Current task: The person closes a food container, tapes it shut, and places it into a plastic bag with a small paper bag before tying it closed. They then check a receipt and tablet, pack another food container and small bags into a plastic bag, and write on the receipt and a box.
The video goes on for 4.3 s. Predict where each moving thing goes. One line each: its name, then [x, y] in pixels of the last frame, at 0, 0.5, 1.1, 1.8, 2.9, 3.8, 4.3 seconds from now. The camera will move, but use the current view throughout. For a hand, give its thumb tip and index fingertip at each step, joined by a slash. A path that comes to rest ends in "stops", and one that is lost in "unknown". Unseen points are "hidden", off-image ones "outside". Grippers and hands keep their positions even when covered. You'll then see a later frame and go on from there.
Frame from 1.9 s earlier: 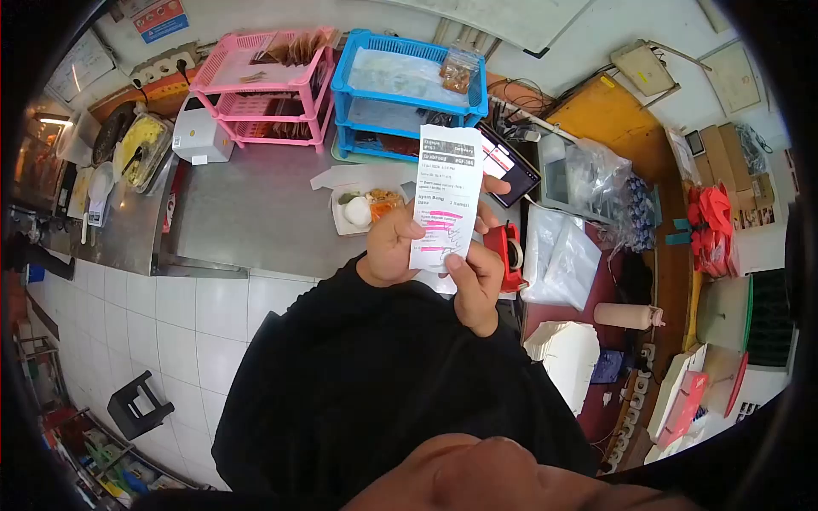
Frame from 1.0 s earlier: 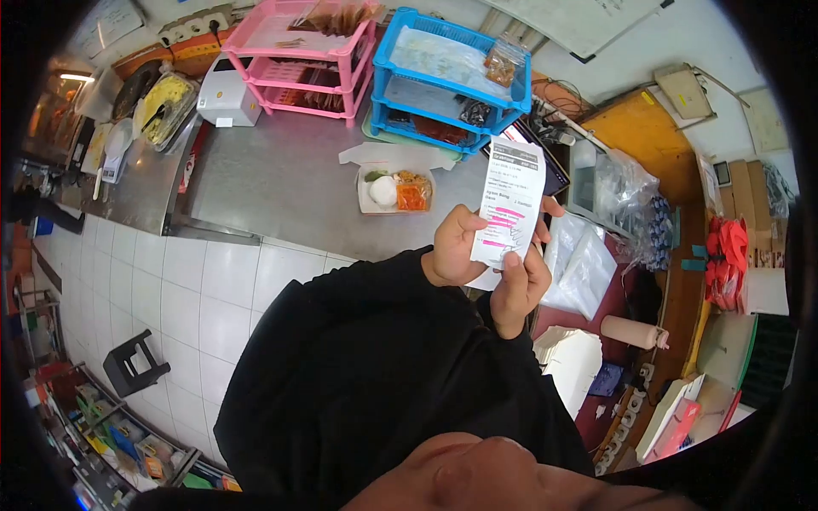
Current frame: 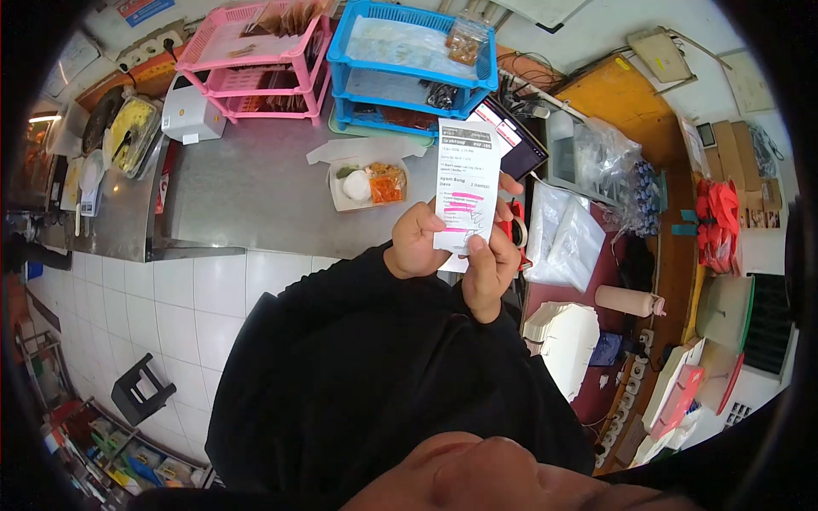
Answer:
white order receipt: [467, 187] [435, 183] stops
red cardboard food box: [369, 183] [369, 183] [377, 207] [381, 225] [384, 232] [388, 219] [402, 219]
left hand: [441, 217]/[496, 162] [317, 183]/[316, 181] [341, 195]/[339, 202] [359, 230]/[348, 217] [356, 221]/[355, 223] [374, 254]/[394, 231] [386, 246]/[399, 199]
right hand: [479, 236]/[459, 227] [456, 194]/[456, 201] [414, 197]/[410, 199] [406, 228]/[418, 209] [406, 223]/[412, 225] [400, 254]/[385, 223] [515, 225]/[514, 218]

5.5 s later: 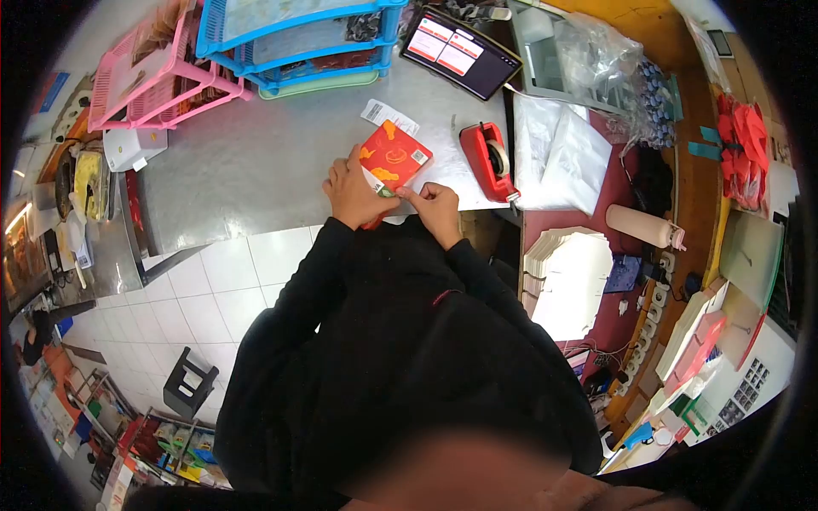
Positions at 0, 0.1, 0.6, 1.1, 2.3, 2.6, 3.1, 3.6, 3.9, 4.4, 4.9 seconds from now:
white order receipt: [390, 118] [390, 118] [388, 119] [374, 165] [377, 170] [373, 167] [376, 169] [403, 132] stops
red cardboard food box: [386, 169] [384, 188] [348, 194] [360, 175] [363, 174] [359, 176] [363, 173] [388, 136] stops
clear plastic carrier bag: hidden hidden hidden hidden hidden hidden hidden [572, 156] [576, 156] [661, 167] [623, 192]
left hand: [392, 196]/[359, 146] [385, 200]/[359, 163] [339, 204]/[330, 169] [358, 178]/[349, 151] [373, 199]/[354, 145] [373, 199]/[347, 144] [375, 197]/[354, 143] [417, 162]/[395, 108] [428, 165]/[397, 131] [501, 149]/[497, 126] [602, 199]/[610, 190]
right hand: [402, 192]/[424, 210] [393, 192]/[413, 207] [397, 143]/[400, 136] [379, 167]/[389, 159] [425, 204]/[431, 204] [361, 181]/[377, 169] [403, 171]/[404, 181] [584, 157]/[582, 155] [575, 150]/[571, 149] [682, 169]/[684, 171] [656, 185]/[655, 193]

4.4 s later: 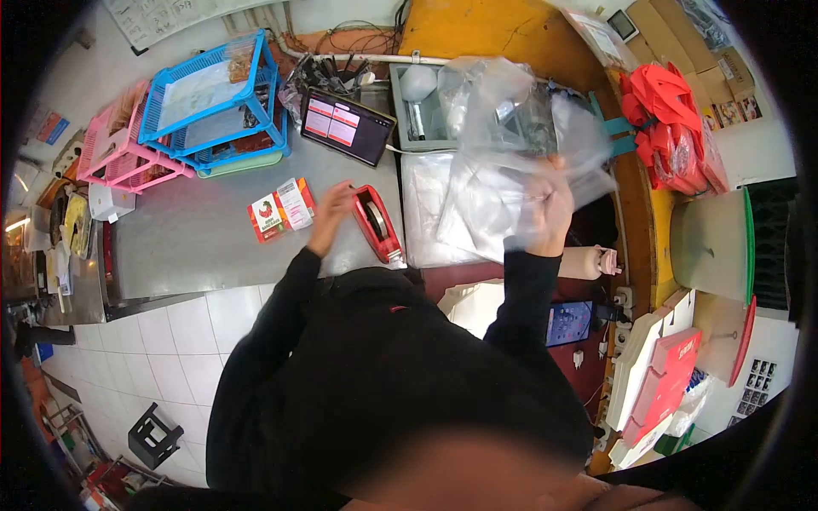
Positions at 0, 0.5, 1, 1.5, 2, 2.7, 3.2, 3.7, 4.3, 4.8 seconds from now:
clear plastic carrier bag: [524, 172] [473, 215] [477, 227] [492, 231] [390, 224] [390, 233] [344, 230] [375, 186] [378, 181] [379, 169]
left hand: [347, 203]/[348, 183] [409, 222]/[430, 212] [432, 235]/[420, 242] [421, 248]/[425, 246] [410, 228]/[411, 223] [374, 222]/[374, 209] [333, 179]/[328, 180] [328, 155]/[347, 159] [325, 135]/[333, 148] [384, 169]/[376, 166]
right hand: [555, 165]/[557, 167] [540, 200]/[538, 209] [541, 218]/[531, 223] [560, 210]/[541, 209] [415, 226]/[422, 231] [411, 228]/[416, 219] [364, 262]/[380, 256] [438, 197]/[446, 199] [442, 211]/[431, 217] [402, 197]/[417, 151]

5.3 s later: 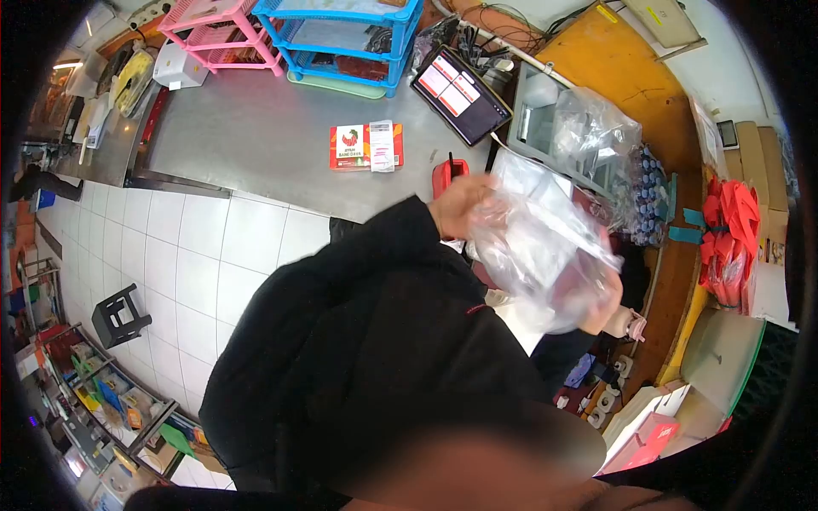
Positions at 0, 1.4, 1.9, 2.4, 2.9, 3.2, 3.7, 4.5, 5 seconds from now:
clear plastic carrier bag: [543, 255] [433, 192] [422, 193] [417, 192] [422, 187] [408, 188] [395, 187] [365, 181] [309, 158]
crumpled clear bag of cutlery: [596, 135] [609, 124] [607, 125] [599, 126] stops
left hand: [497, 192]/[502, 208] [390, 221]/[391, 157] [383, 213]/[384, 152] [385, 211]/[381, 153] [389, 198]/[389, 142] [373, 197]/[376, 143] [352, 186]/[370, 134] [325, 204]/[327, 114] [263, 208]/[239, 133]
right hand: [605, 269]/[608, 237] [583, 121]/[586, 118] [585, 124]/[584, 116] [585, 120]/[587, 122] [635, 123]/[629, 123] [655, 117]/[647, 111] [546, 128]/[560, 132] [397, 158]/[391, 134] [551, 130]/[555, 135]

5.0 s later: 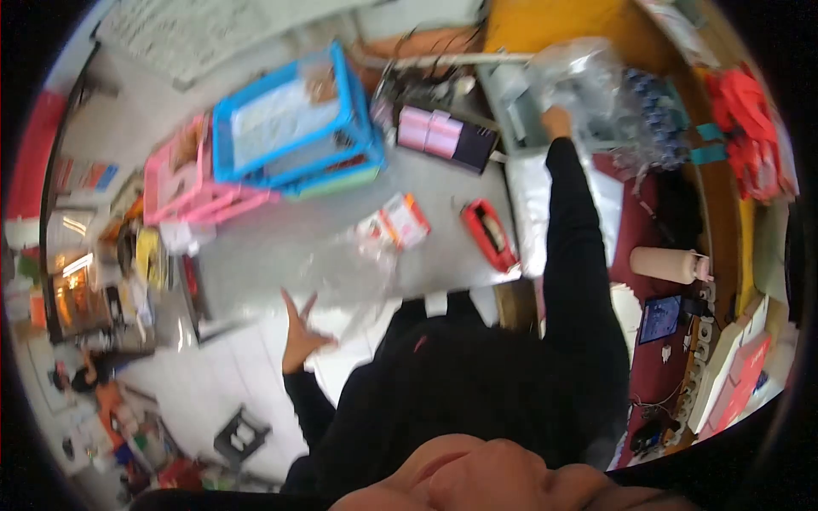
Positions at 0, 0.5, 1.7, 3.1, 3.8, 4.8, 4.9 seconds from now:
white order receipt: [404, 220] hidden hidden [390, 270] [423, 254] stops
red cardboard food box: [394, 225] [389, 223] [449, 261] [392, 254] [429, 242] stops
clear plastic carrier bag: [348, 278] [309, 276] [420, 262] [387, 241] [420, 221] stops
small brown paper food pouch: hidden hidden hidden [202, 293] [204, 287] [302, 361] [328, 385]
left hand: [335, 341]/[279, 291] [300, 340]/[246, 279] [337, 274]/[343, 238] [332, 216]/[295, 165] [227, 291]/[238, 296] [338, 297]/[347, 279] [346, 315]/[341, 265]
right hand: [539, 111]/[546, 112] [395, 245]/[364, 212] [434, 283]/[422, 250] [422, 258]/[418, 245] [468, 206]/[478, 186] [344, 298]/[392, 269] [361, 315]/[401, 283]

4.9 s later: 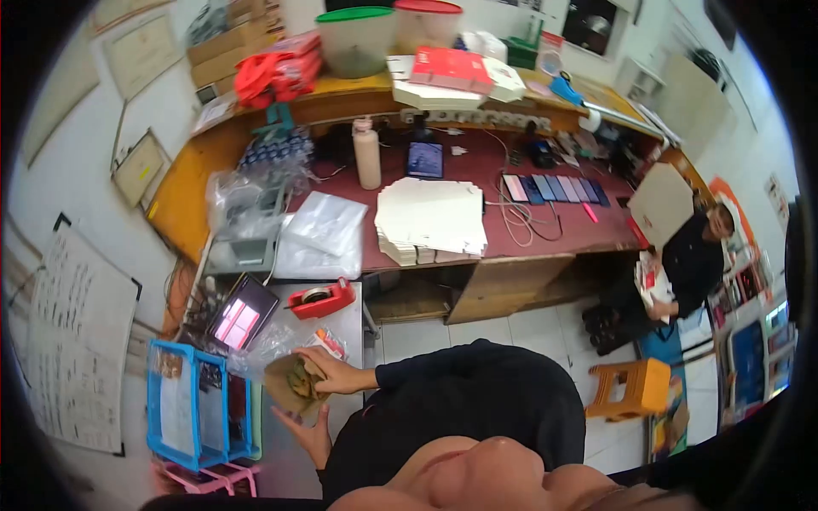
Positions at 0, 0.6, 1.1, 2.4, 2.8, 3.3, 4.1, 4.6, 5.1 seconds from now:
small brown paper food pouch: [295, 383] [321, 419] [278, 433] [263, 423] [266, 423] [266, 419] [267, 415] [261, 413] [281, 401]
left hand: [321, 407]/[284, 401] [333, 424]/[319, 411] [329, 419]/[319, 409] [318, 416]/[292, 413] [315, 416]/[301, 406] [310, 410]/[307, 407] [310, 409]/[308, 407] [306, 414]/[299, 409] [264, 358]/[240, 356]
right hand: [317, 390]/[296, 350] [332, 409]/[327, 410] [324, 406]/[305, 398] [316, 409]/[310, 403] [315, 405]/[309, 400] [316, 406]/[311, 399] [316, 407]/[312, 403] [315, 417]/[298, 404] [356, 405]/[319, 388]

